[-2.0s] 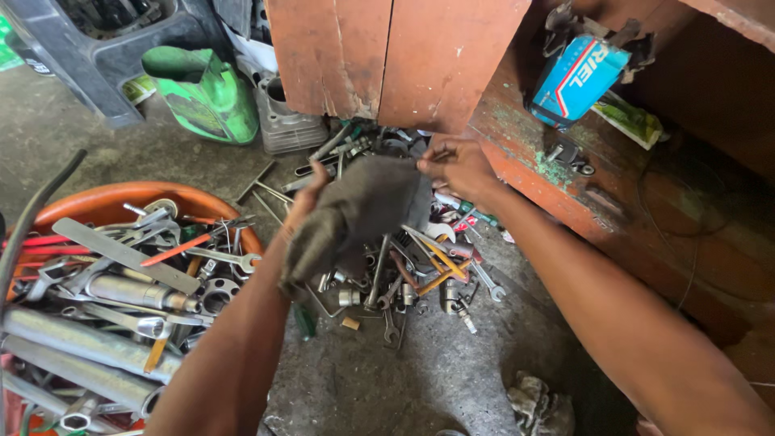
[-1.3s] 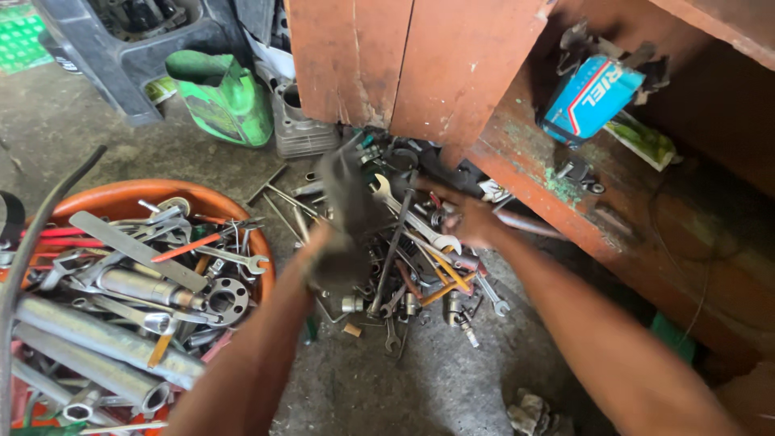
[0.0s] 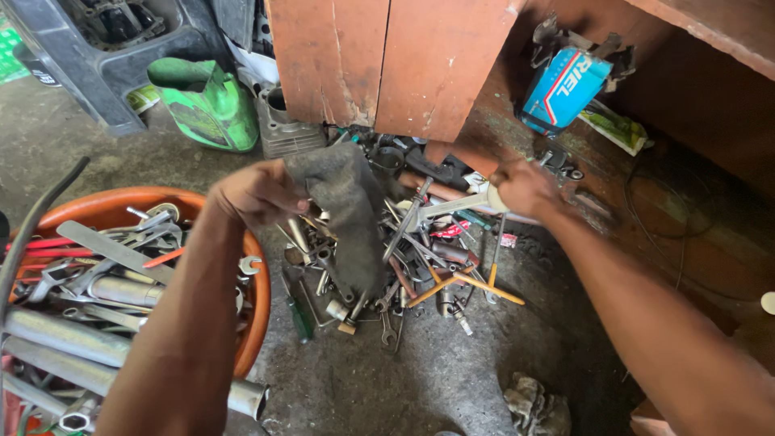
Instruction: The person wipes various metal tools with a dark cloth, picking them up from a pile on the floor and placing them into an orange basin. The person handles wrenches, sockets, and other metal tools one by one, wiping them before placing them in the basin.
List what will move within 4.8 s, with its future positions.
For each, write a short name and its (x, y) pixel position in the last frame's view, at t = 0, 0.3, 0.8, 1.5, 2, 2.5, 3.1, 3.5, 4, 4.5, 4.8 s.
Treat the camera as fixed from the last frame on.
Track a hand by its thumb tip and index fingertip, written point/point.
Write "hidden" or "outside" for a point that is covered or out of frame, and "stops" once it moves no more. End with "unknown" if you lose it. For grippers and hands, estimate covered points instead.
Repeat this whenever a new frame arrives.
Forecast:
dark grey cloth: (345, 206) (311, 151) (380, 187) (366, 197) (320, 189) (340, 223) (330, 213) (347, 229) (341, 245) (323, 190) (303, 194)
large double open-end wrench: (454, 206) (481, 190) (392, 154) (363, 187) (365, 195) (395, 198) (394, 200) (375, 215) (383, 224) (375, 202) (375, 200)
left hand: (305, 200)/(322, 195) (303, 150)/(316, 136) (395, 165)/(407, 161) (366, 185)/(364, 188) (303, 168)/(309, 166) (352, 202)/(358, 209) (345, 195)/(348, 202) (331, 192)/(311, 203) (355, 206)/(333, 225) (293, 169)/(303, 167) (266, 179)/(283, 166)
right hand: (497, 177)/(494, 178) (515, 140)/(509, 146) (441, 174)/(437, 175) (392, 210)/(394, 215) (407, 212)/(404, 214) (442, 175)/(438, 173) (435, 192)/(431, 190) (414, 213)/(413, 205) (430, 207)/(423, 199) (415, 206)/(399, 183) (411, 211)/(403, 183)

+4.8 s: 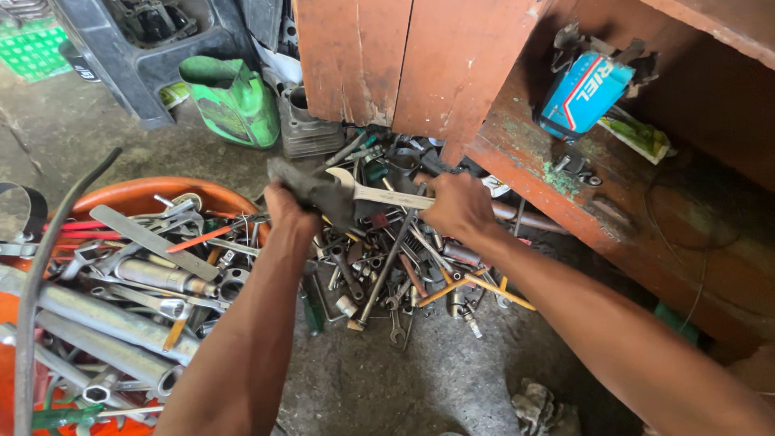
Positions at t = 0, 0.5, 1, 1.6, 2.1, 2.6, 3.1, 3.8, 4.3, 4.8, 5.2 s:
dark grey cloth: (317, 191) (372, 180) (399, 229) (422, 228) (397, 218) (351, 132) (358, 195) (342, 186) (333, 204) (299, 215) (295, 181)
large double open-end wrench: (387, 196) (364, 182) (400, 184) (429, 195) (455, 190) (408, 182) (403, 191) (375, 216) (344, 169) (114, 278) (140, 261)
left hand: (282, 176)/(299, 164) (340, 149)/(364, 153) (399, 192)/(396, 192) (436, 211)/(428, 212) (402, 198)/(401, 190) (336, 115)/(351, 111) (358, 151)/(347, 172) (313, 166)/(301, 171) (280, 195)/(316, 181) (260, 185)/(292, 174) (249, 158)/(281, 144)
right hand: (422, 209)/(416, 182) (389, 220)/(401, 209) (407, 158)/(403, 167) (434, 163)/(445, 171) (496, 140)/(504, 146) (448, 170)/(451, 196) (434, 154)/(441, 157) (420, 231)/(415, 223) (380, 193)/(378, 181) (276, 172)/(280, 175) (438, 224)/(436, 223)

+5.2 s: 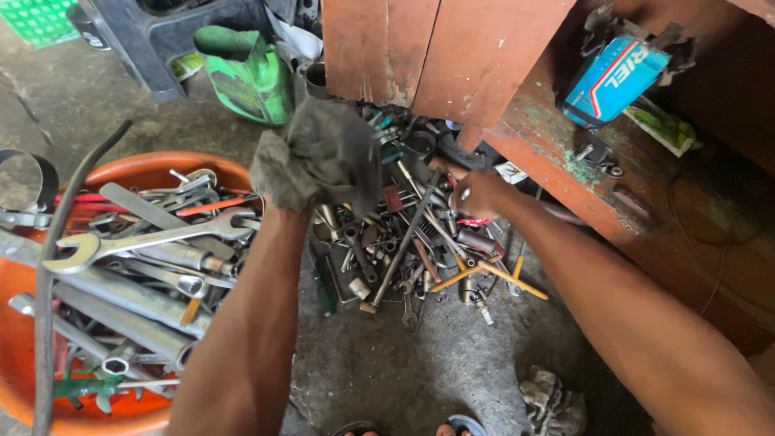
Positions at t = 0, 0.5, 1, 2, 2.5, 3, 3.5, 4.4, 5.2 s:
dark grey cloth: (317, 155) (324, 156) (327, 177) (420, 169) (389, 143) (311, 158) (339, 199) (365, 168) (322, 223)
long steel rod with bolt head: (406, 239) (406, 239) (423, 252) (417, 154) (397, 146) (412, 191) (421, 181) (475, 164) (423, 184)
left hand: (272, 128)/(305, 116) (304, 138)/(330, 122) (306, 149)/(326, 136) (446, 153)/(445, 156) (381, 124)/(385, 128) (316, 134)/(323, 140) (335, 170)/(330, 173) (349, 124)/(377, 144) (337, 153)/(338, 172)
right hand: (460, 208)/(457, 207) (436, 226)/(410, 218) (459, 220)/(446, 219) (432, 199)/(446, 142) (430, 202)/(429, 125) (465, 230)/(419, 182) (489, 192)/(442, 174) (483, 186)/(475, 166) (451, 196)/(444, 175)

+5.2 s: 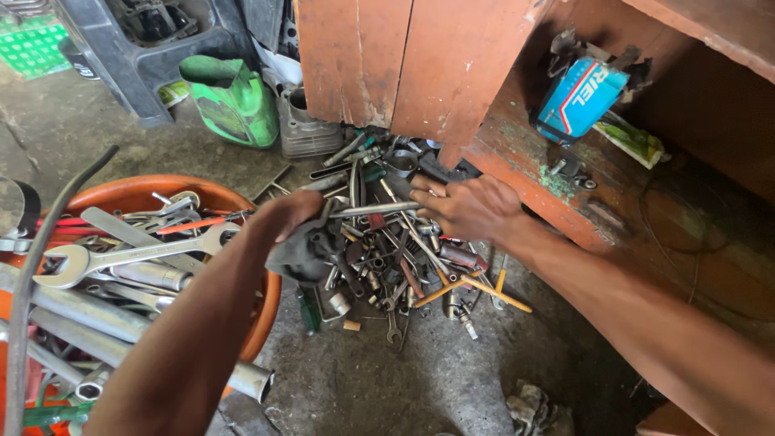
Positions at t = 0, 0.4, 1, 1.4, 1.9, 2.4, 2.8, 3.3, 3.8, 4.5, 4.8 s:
dark grey cloth: (305, 248) (314, 244) (326, 257) (324, 235) (388, 197) (377, 210) (381, 178) (376, 212) (404, 205) (382, 217) (406, 192)
long steel rod with bolt head: (381, 208) (400, 212) (404, 210) (410, 198) (391, 189) (400, 223) (349, 193) (349, 185) (357, 176) (313, 187) (314, 165)
left hand: (318, 180)/(320, 199) (330, 194)/(333, 212) (339, 183)/(331, 196) (322, 186)/(312, 195) (334, 146)/(371, 164) (365, 164)/(397, 178) (325, 167)/(345, 176) (321, 157)/(334, 166) (305, 141)/(314, 158) (332, 164)/(329, 167) (342, 149)/(334, 151)
right hand: (424, 219)/(418, 198) (437, 223)/(426, 201) (442, 225)/(432, 207) (446, 212)/(436, 192) (424, 218)/(430, 208) (389, 197)/(386, 193) (371, 175)/(376, 162) (372, 215)/(381, 188) (407, 212)/(417, 189) (397, 214)/(384, 179) (416, 187)/(413, 192)

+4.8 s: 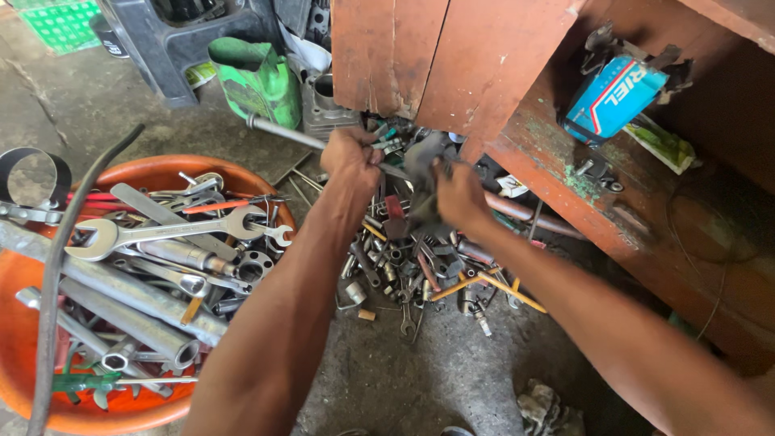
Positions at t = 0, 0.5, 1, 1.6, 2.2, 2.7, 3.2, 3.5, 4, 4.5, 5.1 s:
dark grey cloth: (426, 179) (419, 195) (468, 199) (447, 226) (536, 243) (491, 235) (470, 207) (483, 199) (518, 208) (528, 178) (456, 193)
long steel rod with bolt head: (333, 148) (337, 150) (334, 159) (347, 159) (141, 226) (171, 212) stops
T-handle socket wrench with yellow handle: (447, 251) (447, 251) (447, 251) (447, 251) (447, 251) (447, 251) (447, 251) (465, 203) (502, 195) (500, 192) (515, 198)
left hand: (364, 133)/(355, 135) (360, 132)/(354, 134) (343, 137)/(332, 140) (351, 140)/(350, 142) (192, 215)/(175, 200) (270, 189)/(258, 183) (397, 217)/(402, 209) (418, 210)/(420, 208) (427, 210)/(426, 206) (385, 195)/(374, 189) (375, 193)/(384, 190)
right hand: (437, 175)/(434, 180) (436, 186)/(434, 184) (472, 169)/(465, 176) (440, 185)/(465, 176) (507, 215)/(519, 198) (473, 221)/(485, 191) (480, 188)/(478, 183) (501, 180)/(498, 181) (537, 192)/(532, 191) (589, 175)/(578, 164) (467, 179)/(465, 160)

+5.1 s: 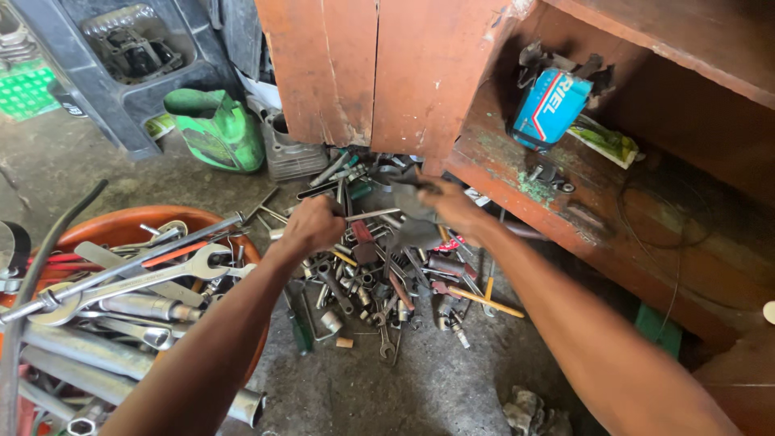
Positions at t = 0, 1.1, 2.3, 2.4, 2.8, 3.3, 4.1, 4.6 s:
dark grey cloth: (414, 212) (413, 218) (390, 217) (406, 207) (442, 194) (413, 189) (390, 211) (395, 216)
T-handle socket wrench with yellow handle: (369, 214) (383, 226) (374, 201) (401, 212) (445, 231) (437, 191) (385, 149) (330, 208)
left hand: (334, 219)/(343, 216) (405, 229)/(367, 241) (378, 202)/(369, 212) (402, 213)/(401, 220) (410, 227)/(424, 271) (368, 211)/(424, 232) (389, 223)/(379, 212) (350, 190)/(346, 198)
right hand: (421, 197)/(420, 179) (439, 210)/(430, 201) (399, 188)/(389, 197) (410, 183)/(403, 190) (490, 160)/(485, 168) (465, 150)/(454, 163) (389, 199)/(406, 202) (388, 257)/(393, 239)

